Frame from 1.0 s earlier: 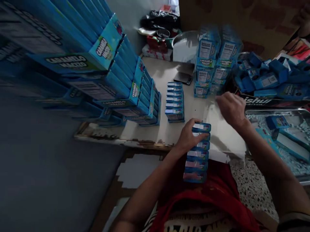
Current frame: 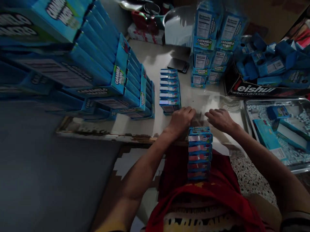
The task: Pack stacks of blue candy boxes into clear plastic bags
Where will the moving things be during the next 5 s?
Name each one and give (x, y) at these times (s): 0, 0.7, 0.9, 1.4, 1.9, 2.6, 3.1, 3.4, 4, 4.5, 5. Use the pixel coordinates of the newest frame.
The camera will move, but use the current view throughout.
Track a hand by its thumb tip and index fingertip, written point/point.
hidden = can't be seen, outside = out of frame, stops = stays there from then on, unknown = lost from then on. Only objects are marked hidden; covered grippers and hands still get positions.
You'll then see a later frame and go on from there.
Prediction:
tray of blue candy boxes: (200, 153) (200, 153) (200, 153) (201, 150) (199, 150) (200, 150) (200, 150) (201, 150) (196, 154) (194, 144) (195, 135)
clear plastic bag: (201, 110) (200, 111) (199, 109) (201, 108) (200, 107) (204, 106) (203, 110) (202, 111) (191, 139) (194, 139) (195, 132)
left hand: (191, 115)/(193, 115) (185, 126)/(186, 130) (184, 129)/(187, 132) (183, 125)/(189, 130) (186, 123)/(190, 128) (188, 129)/(187, 131) (188, 130)/(186, 131) (187, 135)/(188, 135) (189, 178)/(192, 170) (194, 175)/(183, 153) (190, 166)/(191, 153)
right hand: (210, 117)/(208, 119) (212, 126)/(211, 131) (214, 130)/(212, 132) (218, 130)/(213, 133) (220, 130)/(215, 134) (217, 131)/(215, 131) (216, 132)/(214, 133) (215, 139)/(210, 139) (214, 169)/(214, 174) (207, 175)/(207, 156) (208, 163)/(203, 152)

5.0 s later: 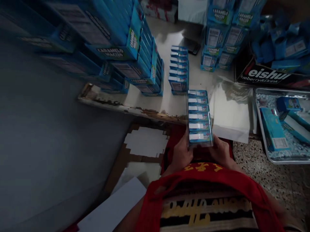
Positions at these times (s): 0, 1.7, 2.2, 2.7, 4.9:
tray of blue candy boxes: (199, 117) (196, 100) (231, 39) outside outside
clear plastic bag: (200, 115) (200, 99) (236, 36) outside outside
clear plastic bag: hidden (235, 113) (235, 113) (231, 113) (244, 112)
left hand: (192, 144)/(193, 132) (188, 109)/(188, 111) unknown
right hand: (209, 143)/(205, 133) (216, 128)/(217, 108) (236, 127)/(231, 123) (239, 129)/(234, 127) (277, 105)/(277, 113)

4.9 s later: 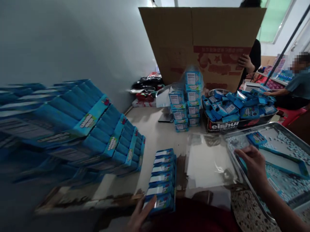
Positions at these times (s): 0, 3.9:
clear plastic bag: (216, 164) (191, 126)

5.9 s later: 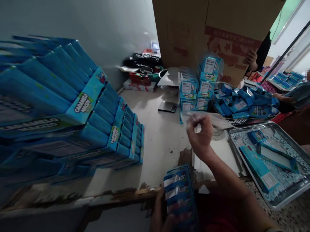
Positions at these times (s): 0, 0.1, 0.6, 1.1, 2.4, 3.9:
tray of blue candy boxes: (180, 197) (182, 201) (182, 199) (182, 199) (182, 201) (183, 203)
clear plastic bag: (206, 121) (170, 116) (180, 148) (175, 158) (172, 160) (182, 196)
left hand: (163, 201)/(165, 184) (162, 197)/(163, 187) (175, 155)/(174, 148) (162, 168)/(162, 171) (166, 184)/(164, 182) unknown
right hand: (185, 124)/(187, 127) (173, 127)/(169, 129) (184, 145)/(185, 146) (187, 159)/(187, 160) (194, 174)/(191, 176) outside/(198, 208)

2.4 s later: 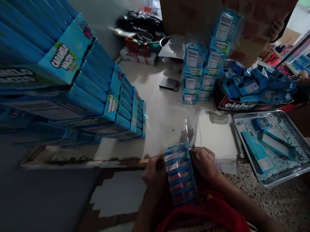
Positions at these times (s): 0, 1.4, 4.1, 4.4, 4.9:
tray of blue candy boxes: (181, 174) (181, 175) (202, 27) (206, 24) (204, 39)
tray of blue candy boxes: (44, 45) (44, 45) (44, 45) (44, 45) (10, 5)
clear plastic bag: (172, 139) (180, 170) (202, 22) (206, 18) (204, 25)
right hand: (193, 153)/(191, 154) (200, 203)/(195, 181) (215, 18)/(213, 11) (218, 27)/(223, 9) (114, 39)/(112, 46)

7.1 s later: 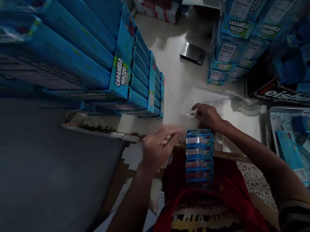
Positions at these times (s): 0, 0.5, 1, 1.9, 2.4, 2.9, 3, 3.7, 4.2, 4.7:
tray of blue candy boxes: (199, 159) (199, 159) (199, 159) (201, 159) (201, 157) (198, 158) (198, 159) (207, 160) (204, 168) (198, 164)
clear plastic bag: (213, 110) (203, 110) (198, 120) (199, 109) (202, 113) (202, 114) (203, 116) (210, 119) (206, 128) (196, 126)
left hand: (179, 133)/(181, 130) (189, 125)/(186, 127) (182, 138)/(183, 139) (184, 151)/(186, 150) (184, 134)/(185, 136) (187, 136)/(187, 135) (186, 140)/(189, 139) (193, 147)/(195, 147) (190, 143)/(190, 143) (180, 149)/(182, 148)
right hand: (199, 115)/(192, 111) (205, 122)/(205, 125) (212, 131)/(210, 134) (217, 148)/(215, 147) (217, 135)/(216, 135) (215, 147)/(211, 147) (215, 144)/(213, 144) (224, 150)/(222, 155) (222, 156)/(217, 150) (218, 154)/(218, 152)

